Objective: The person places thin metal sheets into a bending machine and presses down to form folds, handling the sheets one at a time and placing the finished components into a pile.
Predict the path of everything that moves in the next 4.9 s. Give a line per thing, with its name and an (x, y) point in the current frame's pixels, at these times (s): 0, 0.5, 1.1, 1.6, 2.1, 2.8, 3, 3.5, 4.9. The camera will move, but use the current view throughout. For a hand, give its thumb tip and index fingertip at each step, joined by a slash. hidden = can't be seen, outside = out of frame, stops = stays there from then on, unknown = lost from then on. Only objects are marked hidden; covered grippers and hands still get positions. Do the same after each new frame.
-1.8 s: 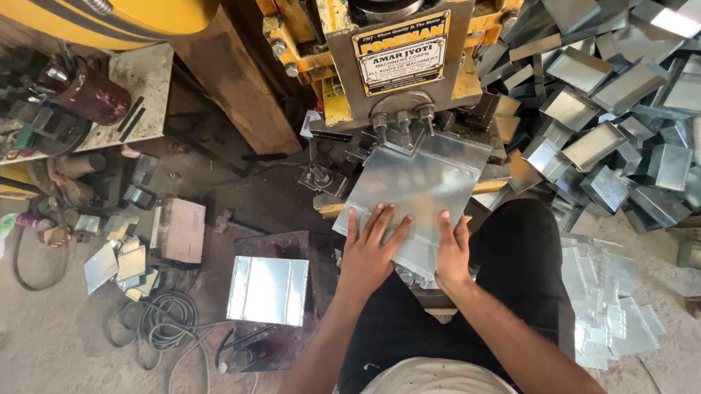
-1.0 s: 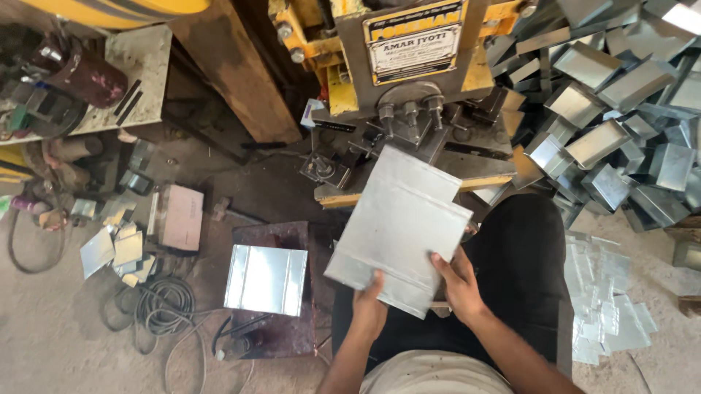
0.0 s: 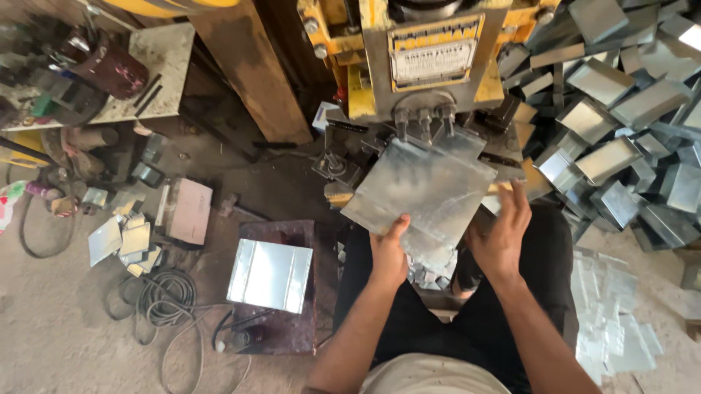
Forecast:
galvanized metal sheet: (422, 197) (443, 239) (426, 196) (430, 195) (414, 233) (423, 197) (426, 199) (546, 226) hidden
left hand: (407, 223)/(394, 207) (392, 334)/(430, 291) (405, 279)/(421, 236) (406, 233)/(427, 217) (376, 279)/(370, 260) (397, 224)/(386, 208) (399, 219)/(388, 205) (330, 243)/(303, 229) (231, 279)/(223, 285)
right hand: (472, 226)/(497, 191) (470, 271)/(470, 261) (458, 210)/(457, 198) (472, 207)/(462, 195) (443, 264)/(439, 251) (461, 202)/(464, 188) (463, 199)/(465, 184) (591, 249)/(588, 230) (652, 308)/(655, 297)

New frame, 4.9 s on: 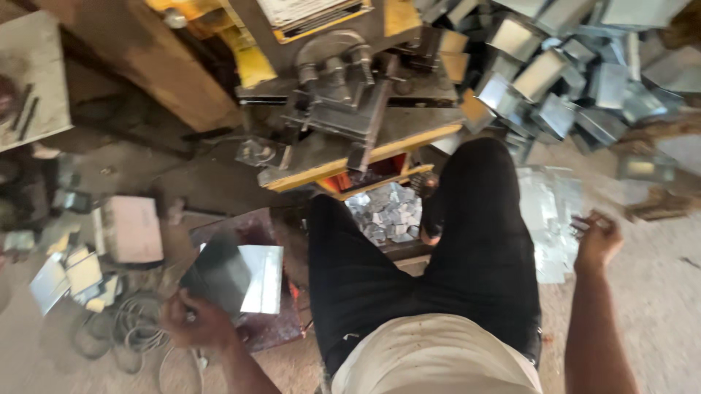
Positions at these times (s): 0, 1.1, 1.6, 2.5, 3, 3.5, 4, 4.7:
galvanized metal sheet: (217, 276) (363, 156) (365, 158) (360, 207) (358, 154) (358, 152) (371, 217) (372, 141)
left hand: (180, 289)/(172, 298) (338, 263)/(306, 243) (341, 198)/(356, 168) (337, 250)/(337, 234) (336, 181)/(326, 167) (335, 181)/(323, 172) (310, 299)/(334, 241) (372, 238)/(357, 182)
right hand: (594, 206)/(595, 195) (393, 161)/(398, 144) (395, 163)/(399, 145) (398, 221)/(395, 204) (391, 143)/(390, 127) (427, 164)/(441, 145) (408, 205)/(421, 187) (398, 147)/(409, 127)

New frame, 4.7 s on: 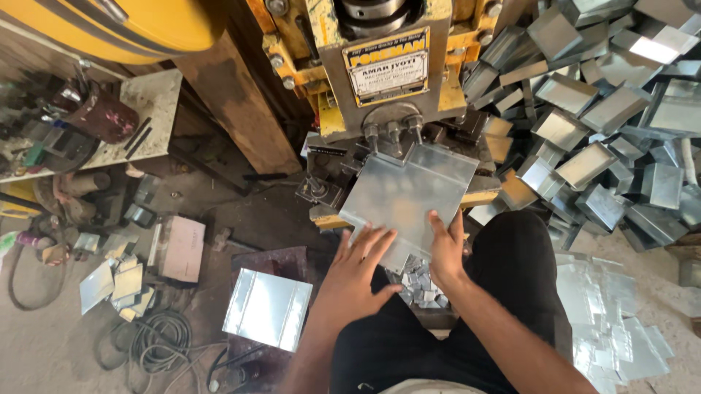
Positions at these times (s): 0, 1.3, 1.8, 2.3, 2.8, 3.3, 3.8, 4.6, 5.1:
galvanized metal sheet: (409, 202) (403, 234) (405, 205) (453, 226) outside hidden hidden hidden hidden
galvanized metal sheet: (267, 309) (267, 309) (267, 309) (267, 309) (251, 304) (274, 285) (392, 267) (388, 218) (392, 219)
left hand: (397, 290)/(392, 235) (390, 273)/(380, 256) (383, 232)/(370, 221) (334, 261)/(316, 254) (283, 292)/(272, 286) (262, 310)/(250, 303) (324, 285)/(322, 270) (373, 282)/(379, 245) (377, 241)/(391, 220)
right hand: (432, 212)/(444, 196) (440, 247)/(441, 231) (436, 211)/(440, 194) (483, 237)/(484, 218) outside (564, 333)/(549, 333) (562, 269)/(550, 270) (419, 228)/(419, 218) (423, 224)/(421, 214)

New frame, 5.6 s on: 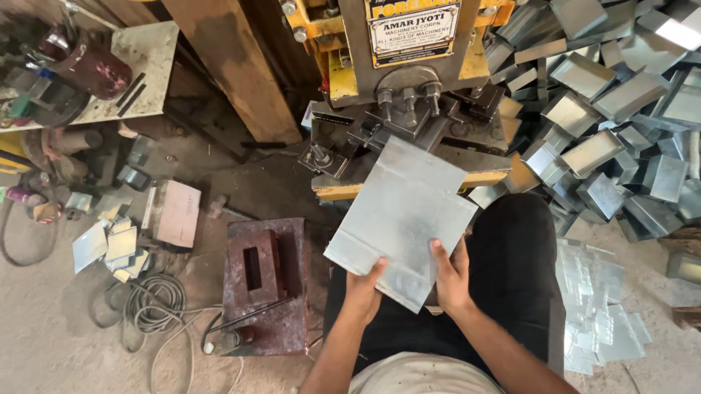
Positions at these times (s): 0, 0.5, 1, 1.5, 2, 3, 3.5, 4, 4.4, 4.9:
galvanized metal sheet: (401, 223) (408, 182) (406, 179) (406, 186) (431, 211) (419, 172) (413, 172) (415, 173) (435, 225) (408, 178)
left hand: (381, 263)/(372, 244) (391, 204)/(377, 185) (389, 203)/(372, 190) (392, 208)/(375, 191) (305, 309)/(362, 281) (425, 281)/(415, 218) (383, 221)/(406, 195) (390, 210)/(408, 190) (386, 268)/(382, 249) (381, 211)/(382, 201)
right hand: (435, 243)/(437, 226) (442, 185)/(445, 170) (442, 182)/(444, 169) (466, 179)/(465, 171) (431, 242)/(440, 228) (440, 180)/(455, 163) (435, 182)/(450, 166) (435, 184)/(446, 170) (455, 220)/(440, 209) (448, 186)/(452, 173)

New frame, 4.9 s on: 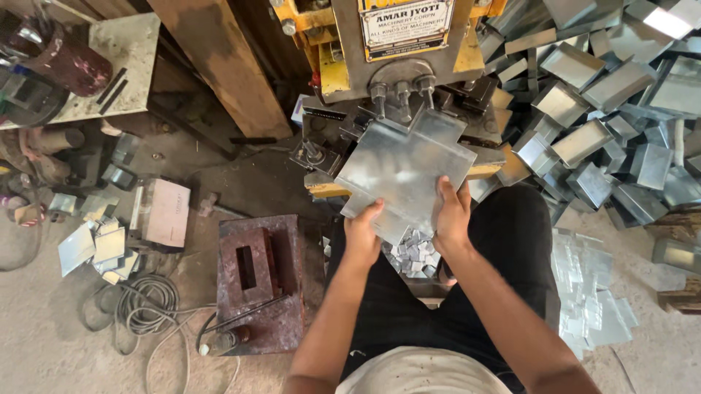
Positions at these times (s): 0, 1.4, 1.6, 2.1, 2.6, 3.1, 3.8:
galvanized metal sheet: (405, 175) (417, 190) (450, 195) (497, 189) (572, 208) (606, 229) (538, 208)
left hand: (377, 208)/(377, 197) (317, 184)/(316, 187) (319, 183)/(317, 186) (331, 192)/(327, 192) (376, 219)/(373, 214) (591, 198)/(601, 174) (512, 183)/(497, 190)
right hand: (445, 180)/(448, 166) (460, 195)/(459, 183) (496, 204)/(492, 193) (543, 210)/(540, 200) (605, 237)/(601, 230) (632, 261)/(631, 260) (596, 233)/(568, 228)

